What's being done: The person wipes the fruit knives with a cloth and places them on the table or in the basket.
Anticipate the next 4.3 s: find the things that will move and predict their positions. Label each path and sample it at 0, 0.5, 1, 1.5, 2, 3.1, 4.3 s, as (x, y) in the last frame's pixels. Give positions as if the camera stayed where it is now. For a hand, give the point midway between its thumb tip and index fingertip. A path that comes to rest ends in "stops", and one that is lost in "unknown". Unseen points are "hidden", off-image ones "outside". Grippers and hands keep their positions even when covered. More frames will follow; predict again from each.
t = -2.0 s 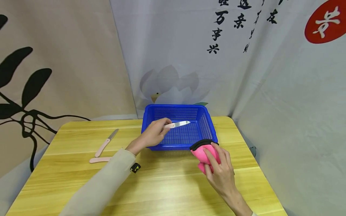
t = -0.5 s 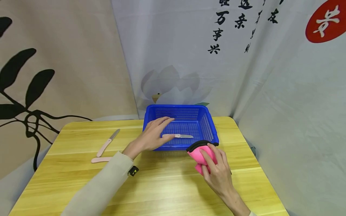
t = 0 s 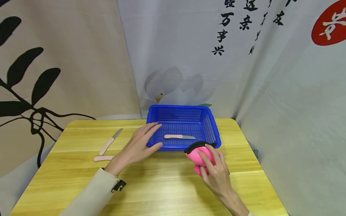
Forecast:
pink-handled fruit knife: (108, 158) (108, 158) (108, 158) (108, 158) (112, 157) (113, 159) (134, 153)
pink cloth with black trim: (201, 155) (190, 155) (184, 155) (181, 157) (181, 157) (180, 158) (175, 151)
left hand: (159, 134) (136, 141) (111, 150) (106, 155) (111, 158) (107, 162) (134, 157)
right hand: (197, 158) (187, 158) (181, 159) (179, 160) (178, 160) (177, 162) (174, 155)

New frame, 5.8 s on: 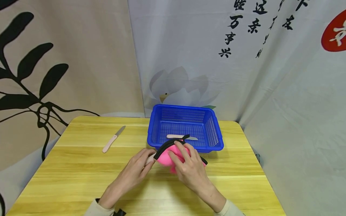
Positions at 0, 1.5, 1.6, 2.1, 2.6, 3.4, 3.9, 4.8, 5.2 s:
pink-handled fruit knife: (152, 158) (151, 160) (149, 162) (148, 164) (152, 158) (158, 155) (156, 155) (150, 160) (154, 156)
pink cloth with black trim: (172, 154) (172, 155) (170, 156) (168, 156) (173, 153) (183, 150) (177, 152) (170, 155) (174, 152)
right hand: (170, 157) (170, 159) (168, 159) (166, 160) (170, 157) (181, 152) (173, 154) (166, 158) (170, 155)

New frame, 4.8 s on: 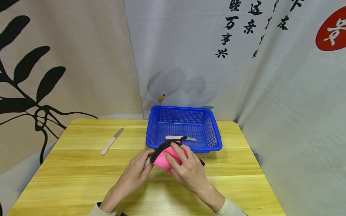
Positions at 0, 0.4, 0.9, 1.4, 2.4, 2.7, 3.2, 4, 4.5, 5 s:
pink-handled fruit knife: (149, 161) (153, 157) (157, 155) (156, 155) (147, 164) (152, 159) (156, 156) (157, 157) (147, 165) (149, 162)
pink cloth with black trim: (169, 155) (173, 153) (180, 151) (182, 149) (168, 155) (172, 153) (177, 151) (178, 151) (167, 158) (170, 156)
right hand: (164, 159) (169, 156) (176, 154) (179, 151) (164, 159) (167, 157) (174, 154) (175, 154) (162, 161) (165, 159)

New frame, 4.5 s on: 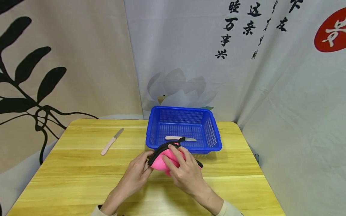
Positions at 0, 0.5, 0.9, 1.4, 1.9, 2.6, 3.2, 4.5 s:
pink-handled fruit knife: (146, 165) (149, 162) (155, 158) (156, 156) (155, 157) (149, 164) (156, 157) (149, 163)
pink cloth with black trim: (167, 158) (170, 156) (175, 154) (181, 152) (175, 154) (169, 156) (175, 152) (169, 155)
right hand: (162, 161) (165, 159) (173, 156) (178, 155) (171, 157) (164, 160) (171, 155) (165, 160)

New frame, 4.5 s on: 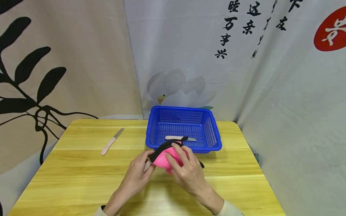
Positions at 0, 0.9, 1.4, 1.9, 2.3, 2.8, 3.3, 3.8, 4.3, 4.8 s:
pink-handled fruit knife: (149, 163) (152, 160) (157, 157) (154, 156) (150, 153) (156, 154) (148, 163) (151, 161) (159, 159) (159, 160)
pink cloth with black trim: (169, 155) (172, 154) (178, 151) (186, 149) (191, 147) (177, 151) (167, 154) (170, 153) (175, 149) (180, 148)
left hand: (153, 158) (154, 159) (152, 160) (149, 159) (146, 155) (152, 158) (155, 164) stops
right hand: (164, 159) (167, 157) (174, 154) (182, 151) (187, 149) (173, 154) (162, 157) (165, 156) (172, 152) (176, 150)

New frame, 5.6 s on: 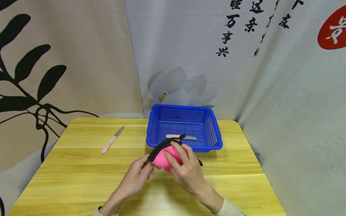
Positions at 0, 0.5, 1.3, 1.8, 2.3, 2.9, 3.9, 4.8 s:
pink cloth with black trim: (167, 154) (170, 153) (181, 146) (180, 146) (168, 156) (176, 150) (177, 149) (172, 153)
right hand: (163, 158) (166, 156) (177, 148) (176, 148) (162, 160) (173, 152) (175, 151) (167, 156)

